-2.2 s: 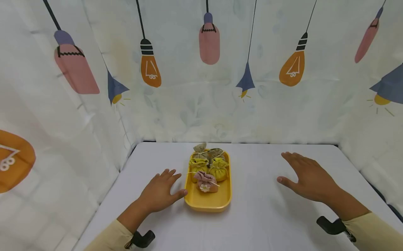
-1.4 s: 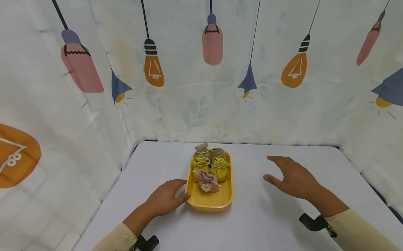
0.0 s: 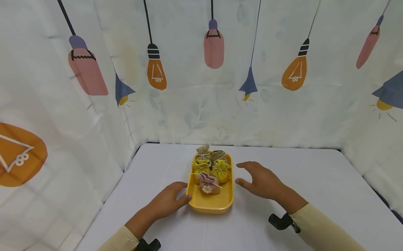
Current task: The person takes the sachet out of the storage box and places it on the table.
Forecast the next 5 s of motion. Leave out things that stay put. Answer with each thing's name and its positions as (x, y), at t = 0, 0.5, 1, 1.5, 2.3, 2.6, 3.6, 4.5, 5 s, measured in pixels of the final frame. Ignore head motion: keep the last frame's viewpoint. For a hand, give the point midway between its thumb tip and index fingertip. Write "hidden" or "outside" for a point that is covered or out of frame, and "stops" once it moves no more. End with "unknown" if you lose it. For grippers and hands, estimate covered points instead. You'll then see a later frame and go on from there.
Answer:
pink sachet with white flower: (209, 185) (209, 185) (209, 185) (209, 185) (207, 184) (207, 184) (220, 182) (238, 175) (249, 172)
right hand: (231, 176) (225, 179) (218, 181) (213, 183) (206, 185) (205, 184) (217, 176) (233, 167) (248, 164)

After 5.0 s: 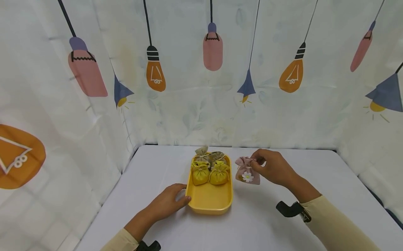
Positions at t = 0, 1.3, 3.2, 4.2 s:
pink sachet with white flower: (247, 173) (274, 168) (298, 171) (301, 176)
right hand: (247, 165) (276, 160) (300, 162) (289, 161)

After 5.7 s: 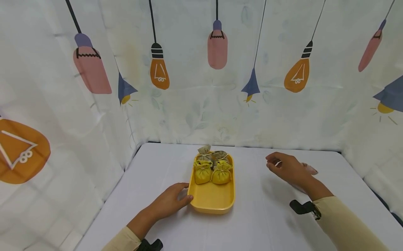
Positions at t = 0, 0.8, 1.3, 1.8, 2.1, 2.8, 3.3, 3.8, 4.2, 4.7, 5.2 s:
right hand: (262, 165) (253, 167) (247, 167) (243, 168) (240, 168) (235, 169) (230, 170) (226, 171) (224, 171) (222, 171) (221, 167)

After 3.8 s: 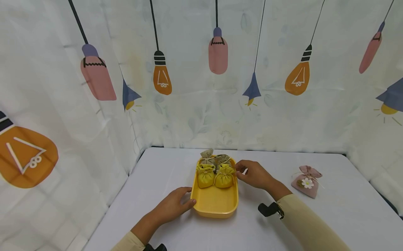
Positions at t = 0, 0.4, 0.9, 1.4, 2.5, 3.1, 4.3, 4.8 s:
yellow drawstring sachet: (224, 178) (224, 178) (224, 178) (224, 177) (233, 166) (249, 165) (271, 165) (278, 166)
right hand: (229, 174) (227, 174) (225, 174) (224, 170) (231, 158) (245, 156) (270, 157) (277, 158)

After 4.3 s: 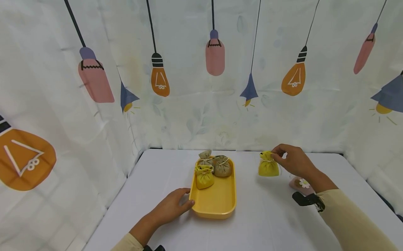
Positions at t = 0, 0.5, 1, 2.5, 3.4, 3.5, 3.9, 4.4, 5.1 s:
yellow drawstring sachet: (268, 165) (275, 166) (277, 166) (282, 176) stops
right hand: (267, 157) (275, 158) (277, 159) (261, 161) (245, 164) (243, 164) (238, 164) (233, 165) (226, 166)

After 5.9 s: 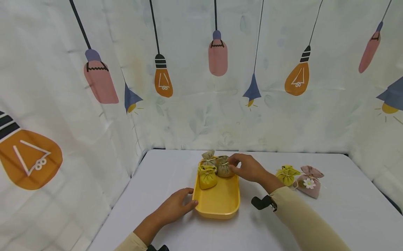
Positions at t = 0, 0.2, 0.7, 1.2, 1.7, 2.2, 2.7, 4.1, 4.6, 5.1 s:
yellow drawstring sachet: (208, 178) (208, 178) (208, 178) (208, 178) (208, 178) (208, 178) (208, 178) (218, 176) (227, 170) (234, 167)
right hand: (223, 166) (221, 167) (217, 169) (215, 169) (212, 170) (209, 172) (207, 173) (214, 167) (224, 162) (233, 157)

